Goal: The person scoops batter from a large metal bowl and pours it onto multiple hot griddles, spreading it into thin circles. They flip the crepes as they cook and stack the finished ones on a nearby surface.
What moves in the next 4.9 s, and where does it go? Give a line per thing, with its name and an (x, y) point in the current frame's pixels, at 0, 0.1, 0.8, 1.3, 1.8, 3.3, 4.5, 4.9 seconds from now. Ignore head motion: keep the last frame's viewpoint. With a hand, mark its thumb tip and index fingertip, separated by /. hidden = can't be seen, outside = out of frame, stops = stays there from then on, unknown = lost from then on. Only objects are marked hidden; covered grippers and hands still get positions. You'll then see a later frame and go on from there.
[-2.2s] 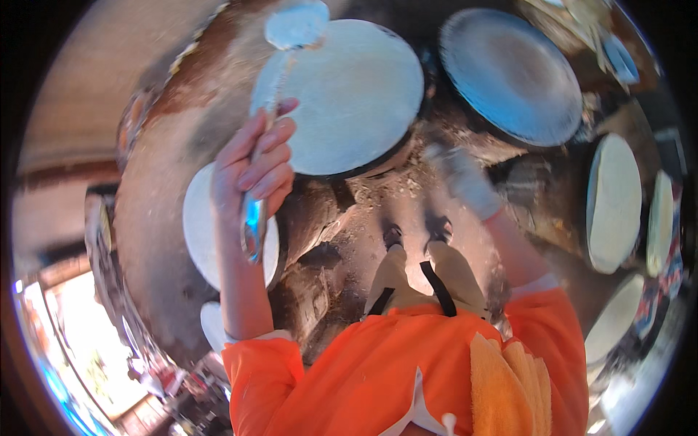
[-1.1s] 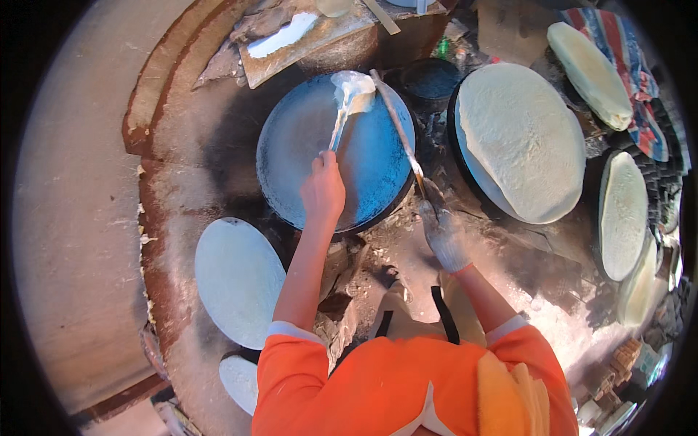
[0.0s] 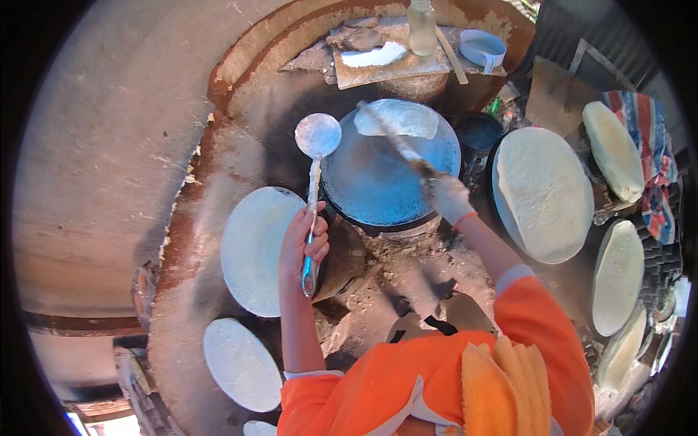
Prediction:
metal ladle: (314, 183) (308, 185) (304, 185) (326, 139) (336, 241) (267, 288) (326, 278) (359, 248)
long flat batter spreader: (400, 144) (423, 137) (380, 148) (385, 176) (363, 188) (377, 237) (446, 198) (451, 185)
left hand: (308, 210)/(322, 206) (306, 213)/(320, 206) (308, 207)/(315, 204) (342, 173)/(334, 166) (351, 296)/(336, 280) (290, 334)/(284, 313) (351, 320)/(343, 300) (380, 296)/(370, 278)
right hand: (427, 183)/(429, 167) (441, 176)/(446, 166) (416, 174)/(421, 175) (425, 197)/(421, 191) (400, 205)/(402, 204) (380, 265)/(378, 272) (469, 238)/(469, 251) (476, 227)/(477, 243)

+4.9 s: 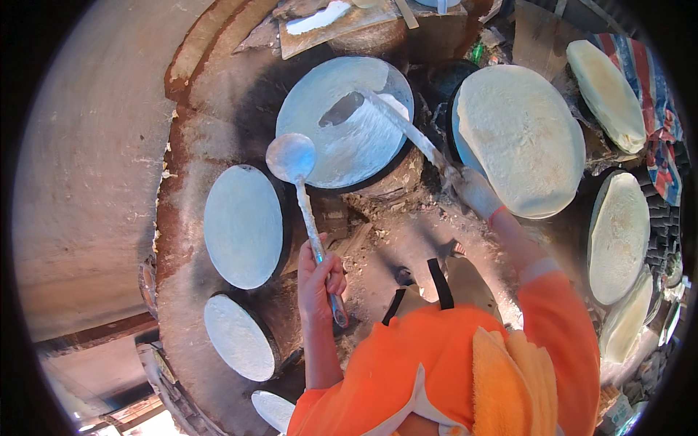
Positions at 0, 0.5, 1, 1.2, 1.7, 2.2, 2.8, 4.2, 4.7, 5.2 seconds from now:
metal ladle: (305, 209) (312, 169) (272, 184) (265, 228) (283, 230) (293, 221) (303, 173) (382, 170) (426, 195) (449, 200)
long flat batter spreader: (414, 134) (398, 89) (406, 113) (413, 102) (413, 130) (375, 141) (362, 154) (365, 224) (417, 240) (435, 239)
large round crepe: (519, 140) (519, 140) (519, 140) (519, 140) (519, 140) (519, 140) (519, 140) (519, 140) (531, 124) (636, 120)
left hand: (330, 256)/(322, 238) (318, 216)/(322, 199) (277, 227)/(283, 211) (274, 262)/(278, 247) (291, 268)/(299, 252) (297, 251)/(304, 237) (316, 190)/(315, 187) (379, 232)/(384, 205) (420, 247)/(425, 220) (438, 248)/(444, 225)
right hand: (445, 177)/(451, 194) (420, 129)/(431, 129) (418, 154)/(427, 140) (421, 147)/(428, 132) (414, 171)/(423, 156) (409, 159)/(406, 160) (397, 179)/(398, 170) (521, 224)/(520, 196) (564, 188)/(563, 182) unknown

